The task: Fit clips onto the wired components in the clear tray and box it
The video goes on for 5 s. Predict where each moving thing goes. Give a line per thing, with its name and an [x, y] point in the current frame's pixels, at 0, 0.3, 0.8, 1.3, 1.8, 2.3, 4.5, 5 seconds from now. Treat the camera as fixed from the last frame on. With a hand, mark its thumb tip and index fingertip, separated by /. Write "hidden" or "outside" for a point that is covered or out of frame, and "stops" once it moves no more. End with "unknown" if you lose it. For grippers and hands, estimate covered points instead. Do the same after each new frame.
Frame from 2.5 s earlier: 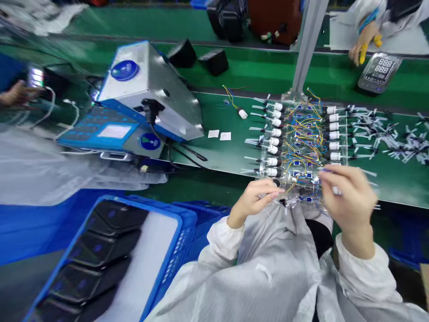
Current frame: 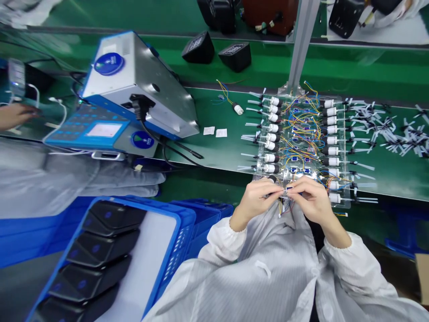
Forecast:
white cylindrical component with wires and clip: [269, 168] [269, 168] [269, 168] [270, 168] [255, 171] [247, 165] [271, 167] [268, 168]
left hand: [283, 193]/[285, 192] [282, 194]/[285, 192] [285, 194]/[288, 192] [257, 170]/[256, 167] [223, 166]/[236, 161] [192, 138]/[213, 147] [254, 164]/[253, 164] [269, 177]/[270, 174]
right hand: [289, 194]/[288, 195] [290, 194]/[289, 195] [289, 193]/[289, 195] [295, 190]/[292, 187] [293, 170]/[292, 162] [305, 157]/[299, 154] unknown

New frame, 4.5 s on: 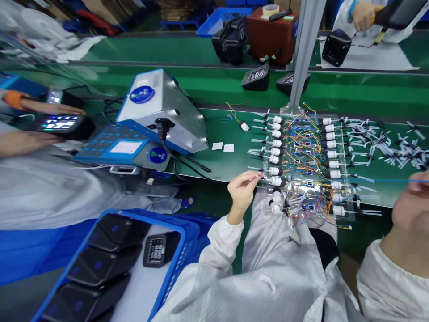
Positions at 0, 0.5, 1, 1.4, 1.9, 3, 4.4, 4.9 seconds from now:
white cylindrical component with wires and clip: [273, 171] [273, 171] [273, 171] [273, 171] [273, 171] [273, 171] [242, 177] [157, 136]
left hand: [259, 178]/[258, 178] [274, 190]/[275, 187] [274, 189]/[275, 189] [275, 190]/[275, 189] [274, 191]/[275, 190] [277, 196]/[278, 194] [201, 162]/[213, 164] [23, 132]/[43, 97]

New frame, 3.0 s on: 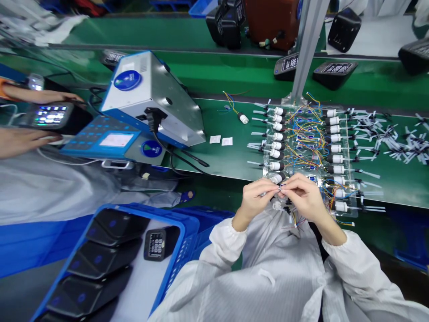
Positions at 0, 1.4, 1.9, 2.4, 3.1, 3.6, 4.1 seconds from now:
white cylindrical component with wires and clip: [275, 165] [242, 174] [140, 127] [128, 40] [277, 153] [274, 161] [271, 159]
left hand: [278, 192]/[280, 190] [194, 158]/[210, 159] outside unknown
right hand: [282, 191]/[281, 191] [318, 176]/[312, 169] [315, 157]/[309, 158] [326, 155]/[321, 155] [290, 165]/[286, 167] [295, 164]/[298, 159] [302, 163]/[300, 159]

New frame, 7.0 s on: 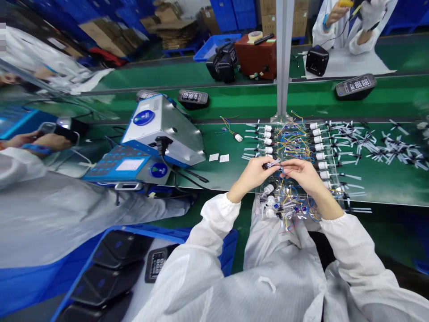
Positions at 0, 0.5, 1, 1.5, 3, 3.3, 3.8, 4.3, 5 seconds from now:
white cylindrical component with wires and clip: [265, 166] [275, 174] [265, 163] [261, 172] [262, 173] [261, 173] [263, 177] [261, 168] [250, 153]
left hand: [279, 167]/[278, 166] [288, 175]/[287, 169] [280, 159]/[277, 166] [274, 167]/[274, 175] [272, 171]/[272, 172] [269, 172]/[271, 168] [270, 179]/[273, 174] [273, 170]/[272, 171] [266, 152]/[268, 150]
right hand: [282, 172]/[280, 165] [287, 165]/[290, 160] [303, 160]/[306, 153] [291, 168]/[296, 166] [280, 172]/[279, 169] [278, 177]/[276, 175] [272, 183]/[271, 177] [282, 168]/[279, 166] [293, 162]/[297, 166]

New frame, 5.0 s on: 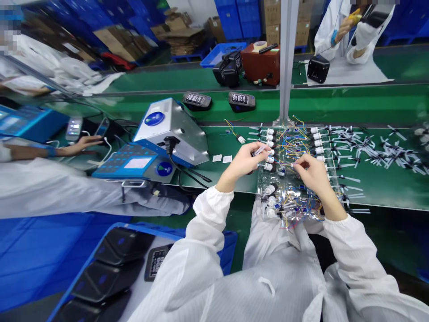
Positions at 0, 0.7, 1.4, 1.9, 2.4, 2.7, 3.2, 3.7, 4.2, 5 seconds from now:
white cylindrical component with wires and clip: [253, 154] hidden hidden [188, 122] [207, 156] [185, 151] [267, 175] [263, 175] [263, 178] [265, 178]
right hand: [294, 164]/[297, 167] [328, 149]/[330, 156] [225, 191]/[235, 153] [287, 281]/[274, 198] [265, 135]/[294, 103] [325, 138]/[319, 137] [384, 174]/[385, 166] [311, 159]/[315, 149] [266, 175]/[268, 175] [268, 180]/[269, 182]

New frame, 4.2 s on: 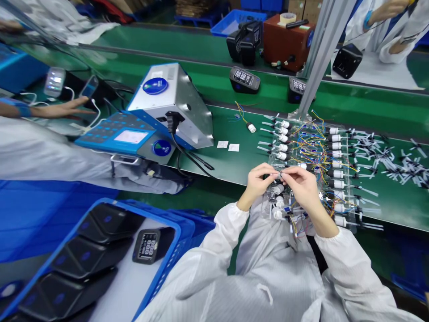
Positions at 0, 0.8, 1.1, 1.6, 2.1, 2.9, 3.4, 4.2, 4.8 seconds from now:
white cylindrical component with wires and clip: [302, 166] [302, 166] [302, 166] [289, 162] [275, 107] [297, 148] [300, 148] [296, 144] [298, 101]
left hand: [278, 175]/[278, 174] [278, 182]/[279, 181] [276, 177]/[280, 164] [293, 150]/[293, 153] unknown
right hand: [282, 175]/[282, 175] [281, 180]/[280, 182] [286, 185]/[283, 185] [325, 170]/[325, 159] [296, 160]/[300, 162] [318, 151]/[315, 152] [324, 161]/[323, 156] [320, 160]/[323, 162] [309, 174]/[326, 134]

